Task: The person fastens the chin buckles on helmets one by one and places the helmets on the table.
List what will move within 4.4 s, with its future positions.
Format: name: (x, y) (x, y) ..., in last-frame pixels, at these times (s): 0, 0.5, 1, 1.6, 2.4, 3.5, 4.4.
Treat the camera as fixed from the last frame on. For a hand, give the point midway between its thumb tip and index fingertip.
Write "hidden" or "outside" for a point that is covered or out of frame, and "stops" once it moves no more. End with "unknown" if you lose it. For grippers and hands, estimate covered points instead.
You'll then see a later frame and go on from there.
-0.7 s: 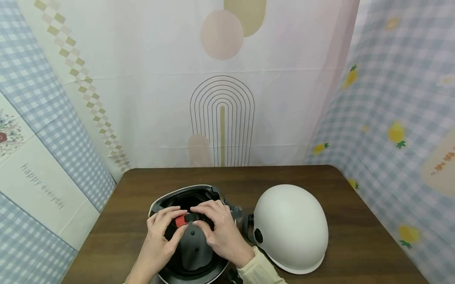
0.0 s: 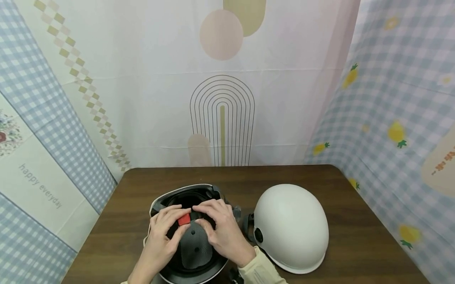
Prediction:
right hand: (196, 214) (197, 213) (196, 216) (199, 219) (198, 222) (233, 200) (224, 203)

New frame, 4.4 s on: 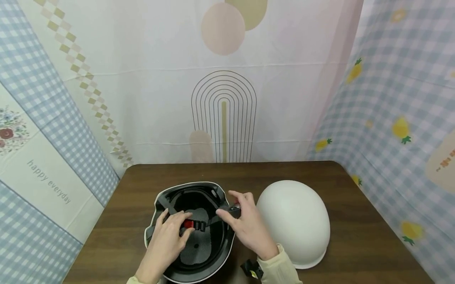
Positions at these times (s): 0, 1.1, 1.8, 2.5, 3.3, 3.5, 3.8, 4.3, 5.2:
white helmet with red chin buckle: (192, 232) (194, 228) (194, 228) (197, 226) stops
left hand: (195, 221) (172, 207) (173, 206) (179, 209) (178, 213) (176, 213) (166, 220) (167, 221) (169, 227)

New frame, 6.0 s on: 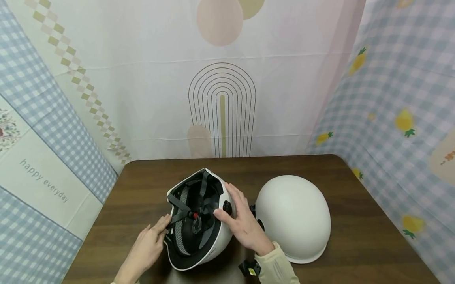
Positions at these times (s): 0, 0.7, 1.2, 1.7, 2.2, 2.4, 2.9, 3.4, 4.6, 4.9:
left hand: (171, 222) (173, 224) (174, 225) (180, 227) (180, 229) (178, 218) (197, 206) (202, 211) stops
right hand: (222, 196) (215, 200) (212, 202) (212, 202) (210, 204) (212, 204) (212, 203) (212, 203) (222, 200) (221, 201)

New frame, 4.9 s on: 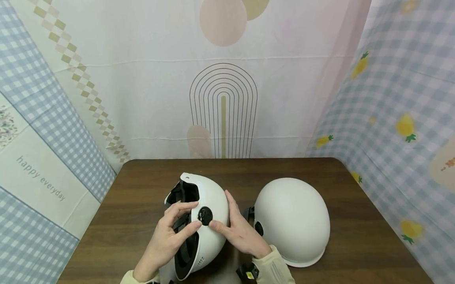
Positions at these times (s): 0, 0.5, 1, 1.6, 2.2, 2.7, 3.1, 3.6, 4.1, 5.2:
left hand: (199, 212) (197, 213) (195, 217) (197, 218) (198, 217) (196, 218) (189, 217) (180, 211) (171, 208) (189, 192)
right hand: (221, 202) (221, 202) (219, 202) (220, 199) (223, 198) (222, 198) (220, 197) (218, 194) (214, 193) (208, 191)

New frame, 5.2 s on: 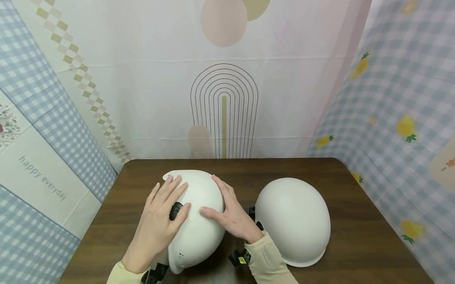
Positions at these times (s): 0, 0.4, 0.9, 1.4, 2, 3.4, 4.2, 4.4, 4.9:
left hand: (190, 192) (192, 194) (191, 194) (189, 194) (186, 193) (181, 193) stops
right hand: (209, 191) (214, 190) (218, 193) (219, 196) stops

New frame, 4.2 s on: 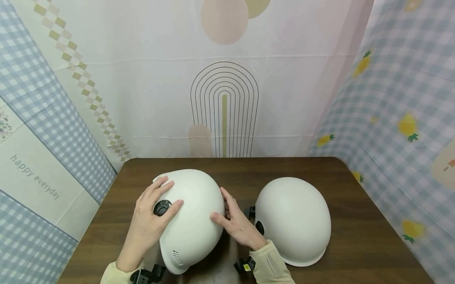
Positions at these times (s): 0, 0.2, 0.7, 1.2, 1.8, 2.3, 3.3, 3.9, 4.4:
left hand: (180, 192) (179, 192) (179, 192) (178, 193) (175, 191) (172, 190) (168, 195) (168, 198) (167, 200)

